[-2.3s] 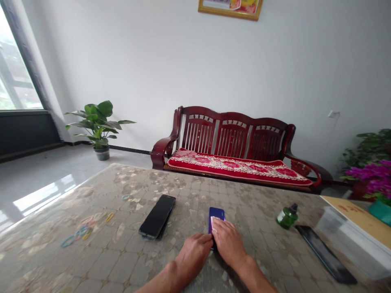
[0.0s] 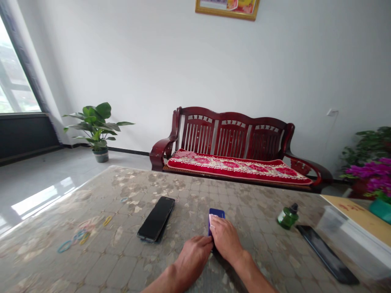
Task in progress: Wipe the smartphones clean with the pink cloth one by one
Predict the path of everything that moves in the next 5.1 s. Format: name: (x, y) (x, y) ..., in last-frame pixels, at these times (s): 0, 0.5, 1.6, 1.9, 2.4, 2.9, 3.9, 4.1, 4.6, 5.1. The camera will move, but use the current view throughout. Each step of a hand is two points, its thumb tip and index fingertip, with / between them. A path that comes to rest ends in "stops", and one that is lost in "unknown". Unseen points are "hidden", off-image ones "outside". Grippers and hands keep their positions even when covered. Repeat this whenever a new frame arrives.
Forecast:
purple-blue smartphone: (216, 226) (215, 226) (207, 223) (208, 223) (208, 224) (206, 221) (206, 226) (208, 229) (215, 232) (215, 231)
pink cloth: (212, 218) (212, 219) (211, 220) (209, 216) (208, 215) (204, 210) (209, 223) (211, 221) (214, 224) (216, 223)
left hand: (211, 247)/(214, 252) (211, 252)/(213, 257) (199, 236)/(204, 219) (200, 232)/(203, 217) (200, 231)/(199, 216) (200, 234)/(201, 213) (204, 238)/(200, 219) (208, 249)/(205, 228) (210, 256)/(217, 244) (213, 256)/(217, 247)
right hand: (213, 227)/(207, 218) (214, 224)/(207, 218) (213, 225)/(206, 220) (212, 220)/(206, 215) (212, 215)/(205, 214) (208, 211)/(201, 211) (212, 235)/(204, 225) (214, 230)/(206, 221) (218, 233)/(209, 225) (218, 233)/(210, 226)

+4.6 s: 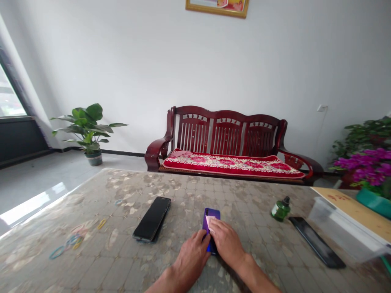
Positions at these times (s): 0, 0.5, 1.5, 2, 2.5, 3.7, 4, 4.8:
pink cloth: (210, 221) (212, 220) (213, 215) (211, 208) (208, 207) (209, 216) (211, 218) (203, 211)
left hand: (206, 252)/(213, 240) (210, 251)/(214, 243) (211, 253)/(214, 245) (212, 252)/(214, 246) (211, 252)/(215, 246) (211, 252)/(214, 248) (211, 251)/(214, 248) (221, 267)/(225, 262)
right hand: (214, 229)/(205, 222) (214, 229)/(206, 222) (217, 223)/(208, 216) (214, 216)/(206, 208) (211, 213)/(204, 207) (212, 225)/(203, 218) (215, 227)/(206, 219) (208, 215)/(199, 215)

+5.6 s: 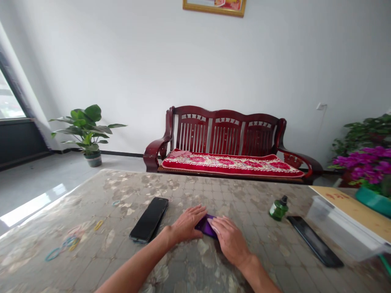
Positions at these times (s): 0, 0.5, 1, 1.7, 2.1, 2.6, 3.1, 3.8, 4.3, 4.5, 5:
pink cloth: (211, 221) (222, 217) (218, 217) (207, 213) (217, 214) (222, 220) (222, 223) (218, 217) (216, 212) (208, 215) (211, 218)
left hand: (201, 237)/(209, 217) (203, 232)/(205, 214) (195, 232)/(198, 212) (196, 233)/(198, 212) (196, 233)/(199, 212) (196, 232)/(199, 212) (196, 232)/(199, 213) (197, 232)/(199, 214) (199, 235)/(199, 214) (201, 235)/(200, 215) (201, 234)/(201, 216)
right hand: (218, 228)/(208, 222) (225, 228)/(216, 217) (221, 228)/(213, 217) (209, 222)/(202, 213) (219, 224)/(211, 213) (227, 234)/(216, 219) (228, 238)/(218, 222) (221, 230)/(213, 218) (217, 223)/(212, 212) (212, 224)/(205, 214) (215, 228)/(208, 218)

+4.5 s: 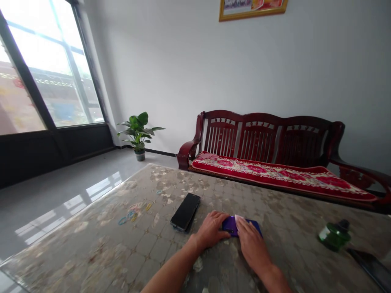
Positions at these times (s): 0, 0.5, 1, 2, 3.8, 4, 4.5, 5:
purple-blue smartphone: (239, 227) (239, 227) (238, 227) (239, 229) (239, 221) (244, 222) (253, 223) (247, 219)
pink cloth: (239, 221) (242, 225) (244, 225) (252, 222) (249, 212) (262, 214) stops
left hand: (232, 239)/(232, 218) (232, 238)/(233, 220) (232, 236)/(233, 220) (232, 244)/(235, 225) (232, 216)/(231, 219) (232, 215)/(231, 218) (252, 222)/(251, 222) (254, 215)/(254, 217)
right hand: (244, 232)/(236, 219) (247, 236)/(239, 224) (248, 234)/(239, 223) (255, 231)/(247, 218) (256, 228)/(249, 210) (268, 227)/(262, 210) stops

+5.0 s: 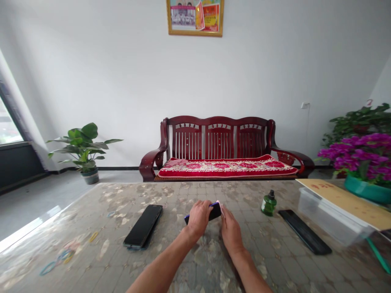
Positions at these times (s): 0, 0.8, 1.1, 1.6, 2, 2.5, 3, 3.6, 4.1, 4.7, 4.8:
purple-blue smartphone: (206, 213) (207, 213) (205, 217) (198, 220) (198, 222) (199, 225) (200, 225) (199, 224) (199, 225) stops
pink cloth: (219, 204) (218, 210) (215, 210) (212, 209) (201, 220) (199, 223) (200, 224) (198, 226) (203, 211) (202, 212) (200, 218)
left hand: (211, 208)/(212, 210) (200, 204)/(202, 202) (201, 203)/(203, 200) (193, 198)/(193, 197) (195, 198)/(196, 200) (198, 201)/(200, 199) (196, 209)/(198, 204) (193, 238)/(201, 230) (194, 243)/(200, 236) (198, 248)/(200, 244) (198, 249)/(200, 245)
right hand: (223, 214)/(219, 203) (218, 213)/(216, 202) (215, 216)/(212, 203) (217, 218)/(211, 209) (206, 226)/(198, 218) (205, 232)/(195, 222) (206, 227)/(200, 221) (205, 236)/(195, 226) (205, 217)/(200, 209) (205, 220)/(199, 212) (204, 225)/(197, 216)

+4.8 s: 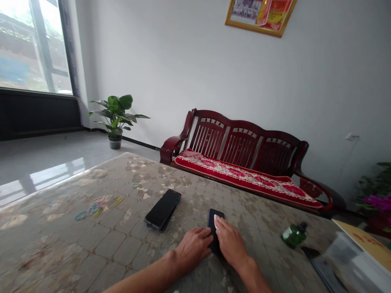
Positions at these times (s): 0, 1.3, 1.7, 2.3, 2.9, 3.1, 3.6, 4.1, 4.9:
pink cloth: (216, 220) (212, 219) (211, 226) (213, 226) (218, 228) (220, 219) (218, 220) (213, 220) (215, 223)
left hand: (211, 251)/(212, 248) (210, 251)/(212, 247) (210, 248)/(210, 249) (207, 245)/(209, 247) stops
right hand: (219, 229)/(213, 217) (217, 228)/(208, 217) (217, 239)/(207, 225) (220, 239)/(210, 224) (225, 238)/(214, 224) (225, 230)/(216, 218) (223, 231)/(214, 219) (218, 230)/(210, 218) (222, 236)/(211, 222)

